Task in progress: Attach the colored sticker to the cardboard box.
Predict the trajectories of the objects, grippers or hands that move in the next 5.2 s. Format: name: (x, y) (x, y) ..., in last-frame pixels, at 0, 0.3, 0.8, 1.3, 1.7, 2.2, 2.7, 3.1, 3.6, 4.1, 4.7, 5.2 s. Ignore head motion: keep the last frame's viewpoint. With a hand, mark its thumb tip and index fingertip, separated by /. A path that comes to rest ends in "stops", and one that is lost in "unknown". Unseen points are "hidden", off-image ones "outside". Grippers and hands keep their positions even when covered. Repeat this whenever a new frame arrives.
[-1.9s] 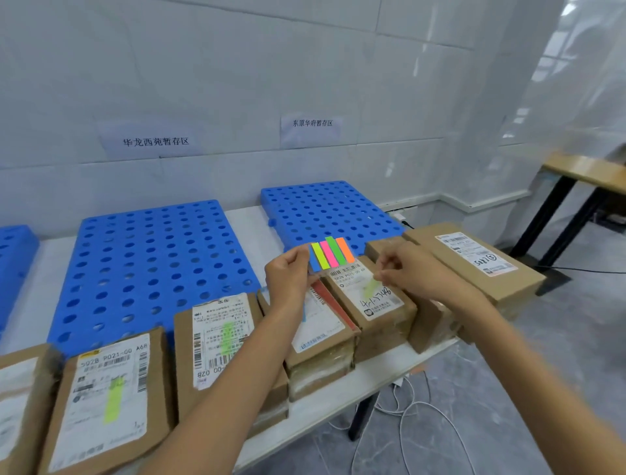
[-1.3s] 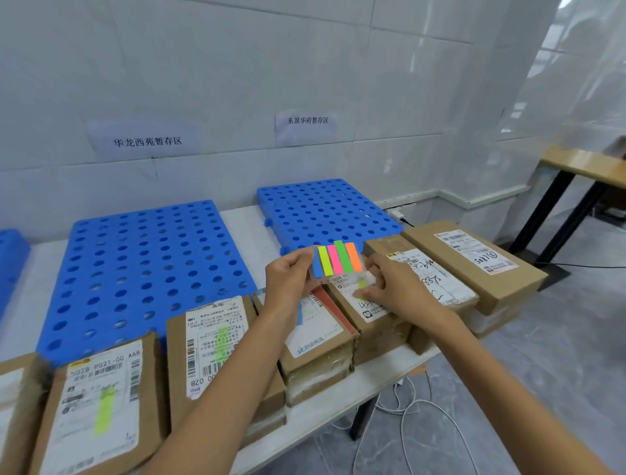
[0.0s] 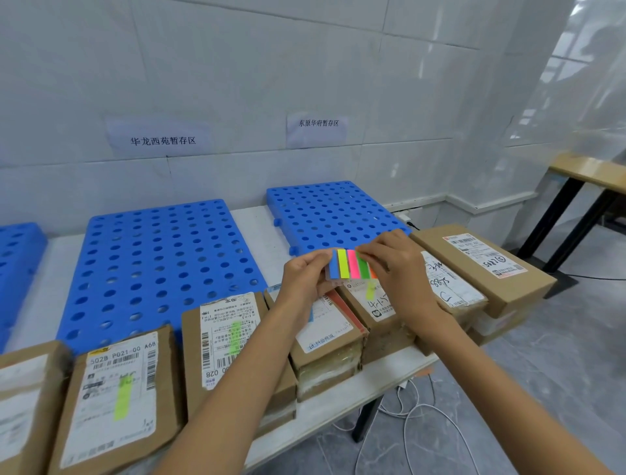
multicolored sticky tab pad: (352, 264) (348, 262) (338, 264) (325, 275) (348, 265) (397, 265) (395, 264) (397, 263) (413, 260) (408, 261) (407, 265) (405, 258)
green sticker strip: hidden hidden hidden (330, 262) (387, 258) (437, 282) hidden hidden hidden hidden hidden hidden
left hand: (329, 252)/(337, 251) (327, 249)/(337, 249) (322, 244)/(334, 250) (332, 247)/(325, 249) (349, 242)/(341, 245) (400, 243)/(395, 245) (399, 242)/(393, 245) (403, 242)/(397, 243) (394, 252)/(413, 241) (395, 251)/(416, 243) (399, 246)/(420, 242) (392, 252)/(401, 241)
right hand: (363, 253)/(362, 248) (364, 249)/(359, 232) (348, 253)/(351, 250) (333, 265)/(336, 264) (397, 247)/(396, 247) (435, 266)/(433, 270) (419, 250)/(419, 247) (397, 262)/(397, 245) (414, 249)/(418, 224) (407, 254)/(401, 245) (401, 251)/(403, 250) (399, 258)/(398, 259)

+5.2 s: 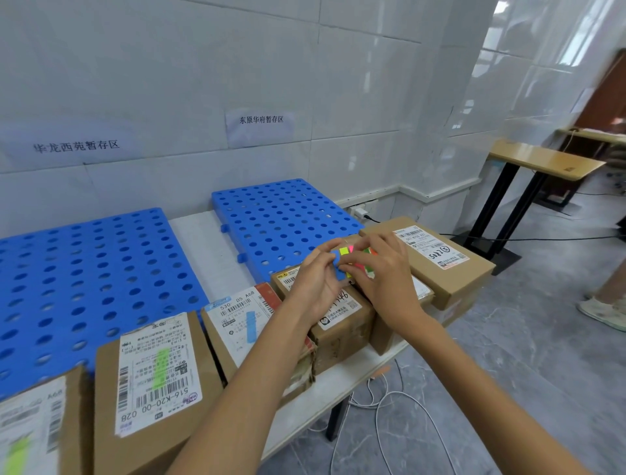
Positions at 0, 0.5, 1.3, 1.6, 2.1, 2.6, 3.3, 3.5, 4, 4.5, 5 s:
multicolored sticky tab pad: (350, 259) (363, 252) (377, 237) (360, 234) (232, 241) outside outside outside hidden hidden hidden
blue sticker strip: (337, 260) hidden hidden (442, 244) (454, 259) hidden hidden hidden hidden hidden hidden
left hand: (338, 253)/(346, 242) (343, 248)/(351, 239) (353, 230)/(358, 222) (335, 227)/(339, 218) (194, 221)/(213, 213) outside outside unknown
right hand: (343, 260)/(343, 260) (364, 262)/(368, 264) (431, 240)/(440, 242) (423, 242)/(438, 240) (326, 198)/(321, 198) outside outside unknown

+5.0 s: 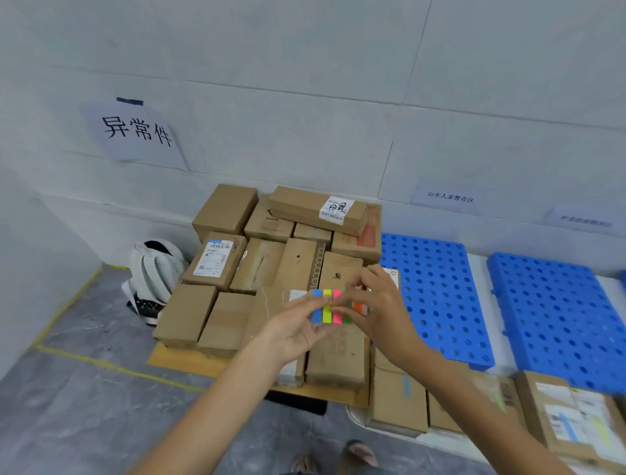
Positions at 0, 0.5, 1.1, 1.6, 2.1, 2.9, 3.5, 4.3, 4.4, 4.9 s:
multicolored sticky tab pad: (335, 307) (306, 298) (297, 306) (309, 292) (276, 275) (253, 278) (253, 285) (242, 298) (240, 299) (244, 304)
yellow sticker strip: hidden (332, 318) (334, 347) (337, 340) hidden hidden hidden (334, 340) stops
green sticker strip: hidden hidden hidden hidden hidden hidden (247, 266) (269, 320) (270, 322) (276, 325)
left hand: (332, 300)/(338, 298) (302, 295)/(302, 292) (292, 303)/(290, 300) (304, 288)/(304, 285) (272, 269)/(275, 265) (257, 265)/(257, 268) (258, 265)/(264, 271) (243, 286)/(241, 281) (242, 287)/(240, 282) (245, 292)/(244, 287)
right hand: (330, 306)/(333, 303) (336, 304)/(338, 308) (334, 338)/(340, 331) (343, 317)/(341, 317) (278, 275)/(282, 262) (262, 269)/(258, 262) (261, 272)/(260, 268) (282, 321)/(276, 315) (284, 321)/(278, 317) (271, 335)/(284, 314)

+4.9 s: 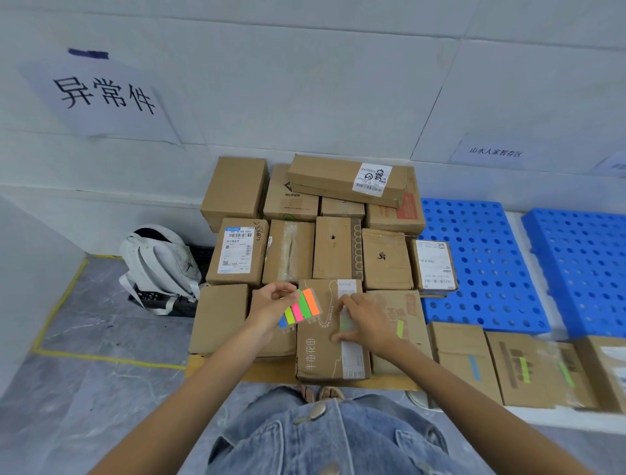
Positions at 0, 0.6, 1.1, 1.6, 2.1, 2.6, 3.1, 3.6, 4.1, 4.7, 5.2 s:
multicolored sticky tab pad: (298, 309) (307, 300) (309, 285) (306, 273) (291, 278) (293, 287) (287, 272) (256, 271) (238, 273) (212, 280) (220, 279)
blue sticker strip: hidden hidden hidden hidden hidden hidden hidden hidden (242, 288) (267, 320) (266, 327)
left hand: (297, 295)/(296, 290) (311, 285)/(307, 279) (318, 268)/(310, 260) (288, 256)/(305, 253) (278, 264)/(294, 259) (283, 269)/(298, 269) (276, 256)/(293, 259) (247, 250)/(254, 247) (220, 265)/(231, 263) (195, 270)/(206, 271) (209, 267)/(225, 265)
right hand: (332, 338)/(340, 311) (337, 279)/(336, 283) (318, 281)/(310, 266) (310, 261)/(304, 244) (287, 273)/(284, 263) (286, 273)/(284, 274) (283, 261)/(282, 261) (254, 264)/(255, 266) (242, 280)/(243, 283) (268, 319)/(271, 306) (215, 273)/(218, 253)

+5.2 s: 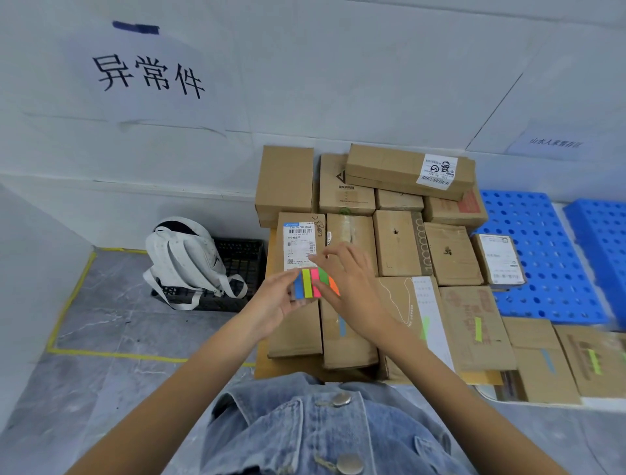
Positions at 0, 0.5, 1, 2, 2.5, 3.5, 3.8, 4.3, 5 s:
multicolored sticky tab pad: (315, 283) (307, 285) (282, 281) (279, 289) (294, 284) (297, 272) (272, 249) (276, 249) (332, 258)
yellow sticker strip: hidden hidden (280, 288) (294, 316) stops
green sticker strip: hidden hidden hidden hidden hidden (306, 267) (296, 248) (303, 246) hidden
left hand: (301, 270)/(310, 266) (292, 269)/(305, 267) (277, 273)/(285, 273) (273, 277)/(280, 276) (290, 272)/(296, 269) (300, 255)/(301, 255) (267, 238)/(267, 239) (272, 239)/(272, 238) (339, 242)/(335, 242)
right hand: (315, 277)/(314, 256) (307, 279)/(302, 270) (285, 293)/(288, 288) (300, 273)/(297, 259) (303, 276)/(304, 271) (306, 256)/(307, 258) (306, 247)/(304, 246) (297, 253)/(306, 240) (336, 263)/(334, 236)

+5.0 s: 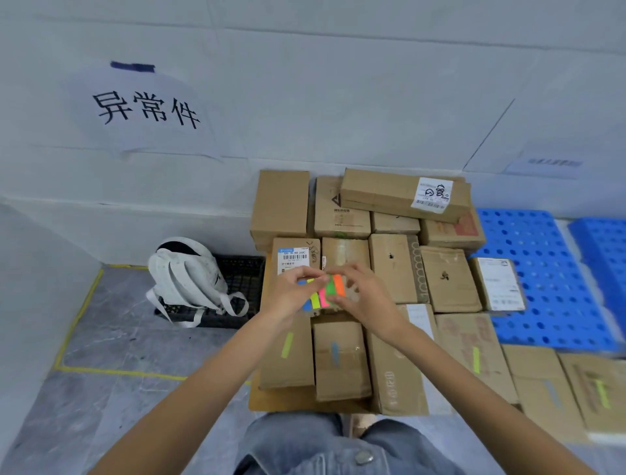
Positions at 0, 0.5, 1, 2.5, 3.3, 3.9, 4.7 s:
multicolored sticky tab pad: (323, 293) (361, 300) (359, 290) (362, 292) (347, 275) (314, 272) (362, 265)
left hand: (330, 277)/(327, 277) (355, 284)/(361, 280) (352, 272)/(357, 268) (353, 281)/(363, 269) (327, 276)/(328, 269) (296, 272)/(295, 268) (352, 252)/(355, 246)
right hand: (327, 299)/(325, 271) (374, 291)/(374, 284) (378, 278)/(380, 279) (361, 292)/(356, 279) (353, 301)/(352, 298) (347, 269)/(350, 267) (367, 269)/(363, 253)

